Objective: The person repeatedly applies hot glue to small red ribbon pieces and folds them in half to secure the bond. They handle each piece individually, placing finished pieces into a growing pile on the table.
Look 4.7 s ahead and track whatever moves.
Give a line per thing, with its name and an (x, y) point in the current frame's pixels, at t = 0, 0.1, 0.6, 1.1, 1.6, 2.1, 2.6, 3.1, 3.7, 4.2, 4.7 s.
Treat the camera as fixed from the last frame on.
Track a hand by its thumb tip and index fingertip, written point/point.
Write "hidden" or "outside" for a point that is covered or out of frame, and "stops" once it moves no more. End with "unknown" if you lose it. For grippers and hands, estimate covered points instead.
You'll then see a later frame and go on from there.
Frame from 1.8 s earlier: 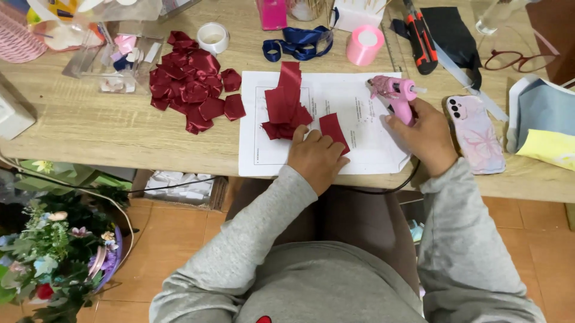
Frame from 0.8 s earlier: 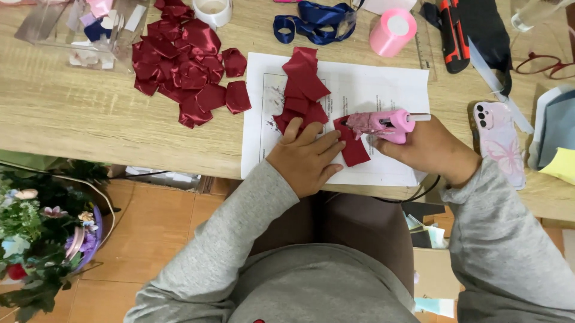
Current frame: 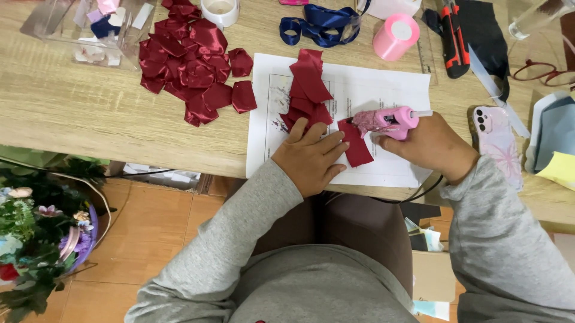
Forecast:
pink hot glue gun: (388, 122) (394, 121) (394, 122) (407, 154) (396, 169) (412, 165) (415, 164) (433, 108) (436, 117) stops
right hand: (378, 148)/(388, 127) (384, 147)/(393, 127) (382, 143)/(396, 128) (393, 171)/(386, 159) (392, 183)/(395, 177) (402, 179)/(407, 174) (411, 178)/(412, 167) (418, 125)/(426, 119) (386, 144)/(389, 135) (364, 138)/(364, 130) (359, 139)/(353, 136)

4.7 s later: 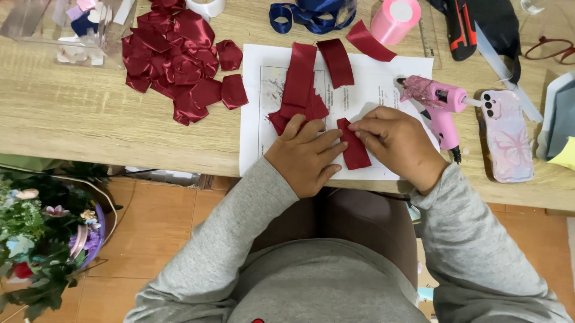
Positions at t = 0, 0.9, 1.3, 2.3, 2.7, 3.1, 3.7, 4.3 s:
left hand: (343, 166)/(342, 144) (343, 167)/(343, 145) (344, 167)/(342, 146) (343, 168)/(344, 146) (344, 173)/(350, 140) (349, 179)/(351, 146) (347, 176)/(350, 147) (344, 170)/(348, 148)
right hand: (358, 131)/(352, 127) (352, 130)/(352, 113) (352, 132)/(347, 125) (388, 139)/(382, 131) (379, 181)/(374, 174) (376, 180)/(371, 166) (344, 190)/(358, 158) (361, 176)/(360, 155)

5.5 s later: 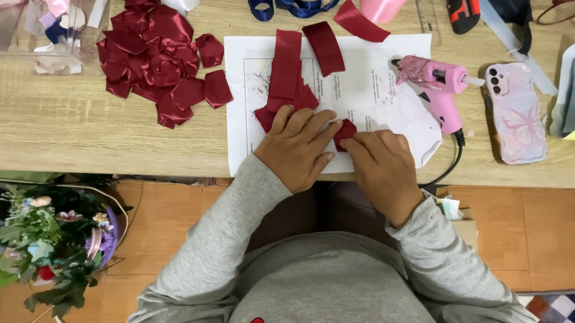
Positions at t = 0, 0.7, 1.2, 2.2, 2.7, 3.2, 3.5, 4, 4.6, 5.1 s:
red satin ribbon piece: (344, 135) (346, 135) (346, 135) (346, 135) (348, 133) (353, 133) (357, 133) (323, 136) hidden hidden
left hand: (334, 152)/(339, 124) (348, 179)/(341, 123) (348, 181)/(342, 122) (348, 180)/(341, 123) (347, 184)/(342, 120) (347, 179)/(348, 119) (330, 169)/(329, 112) (308, 142)/(309, 137) (170, 87)/(151, 62) (225, 137)/(218, 115)
right hand: (353, 144)/(347, 143) (337, 186)/(342, 145) (338, 188)/(341, 144) (337, 188)/(340, 143) (352, 183)/(371, 131) (355, 160)/(389, 115) (368, 147)/(394, 109) (352, 177)/(377, 136) (348, 164)/(350, 144) (284, 57)/(295, 7)

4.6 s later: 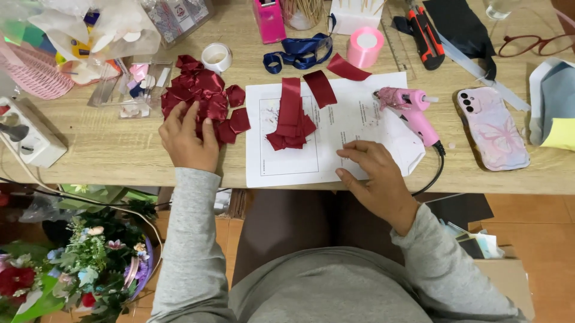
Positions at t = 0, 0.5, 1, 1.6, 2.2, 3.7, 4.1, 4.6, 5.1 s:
pink hot glue gun: (409, 108) (409, 108) (409, 108) (409, 108) (409, 108) (380, 129) (373, 128) (372, 126) (382, 127)
red satin ribbon piece: (290, 96) (290, 96) (291, 93) (328, 119) (345, 154) stops
left hand: (208, 121)/(197, 105) (245, 151)/(240, 135) (223, 154)/(210, 137) (237, 107)/(218, 80) (251, 130)/(238, 104) (337, 175)/(341, 151) stops
right hand: (339, 169)/(339, 152) (289, 96)/(295, 62) (305, 77)/(302, 54) (343, 98)/(332, 100) (352, 135)/(356, 122) (370, 150)/(358, 131) (360, 148)/(358, 134) (359, 148)/(356, 130) (368, 147)/(363, 127)

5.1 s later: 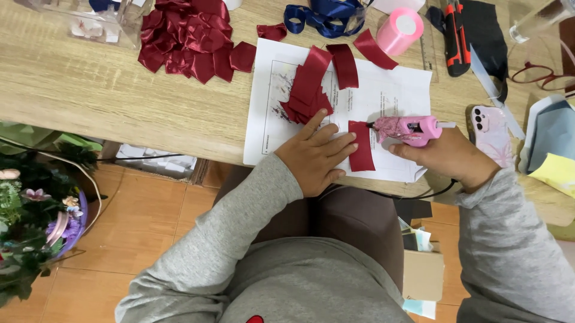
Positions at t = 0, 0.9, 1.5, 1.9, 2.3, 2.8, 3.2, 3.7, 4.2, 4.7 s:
pink hot glue gun: (407, 130) (405, 165) (403, 173) (412, 176) (429, 167) (437, 108) (430, 114) stops
right hand: (388, 148)/(382, 124) (390, 186)/(374, 160) (390, 191)/(378, 169) (399, 192)/(388, 174) (409, 186)/(392, 153) (410, 121)/(420, 100) (447, 121)/(493, 92) (366, 141)/(374, 128) (363, 138)/(362, 128) (364, 139)/(359, 136)

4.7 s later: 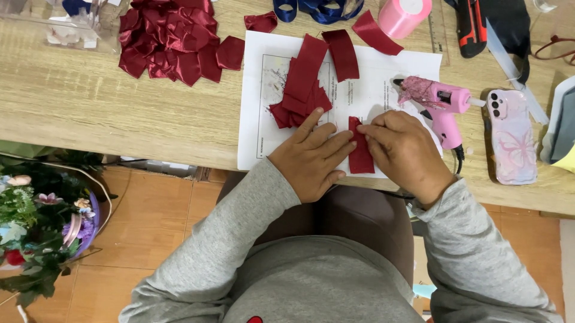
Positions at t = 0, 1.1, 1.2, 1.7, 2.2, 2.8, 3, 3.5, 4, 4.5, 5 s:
right hand: (368, 135)/(363, 131) (362, 134)/(361, 112) (363, 133)/(360, 120) (367, 136)/(356, 134) (370, 137)/(357, 135) (381, 138)/(360, 129) (381, 140)/(359, 131) (387, 140)/(369, 121) (377, 136)/(359, 139) (402, 154)/(392, 133) (365, 175)/(375, 157)

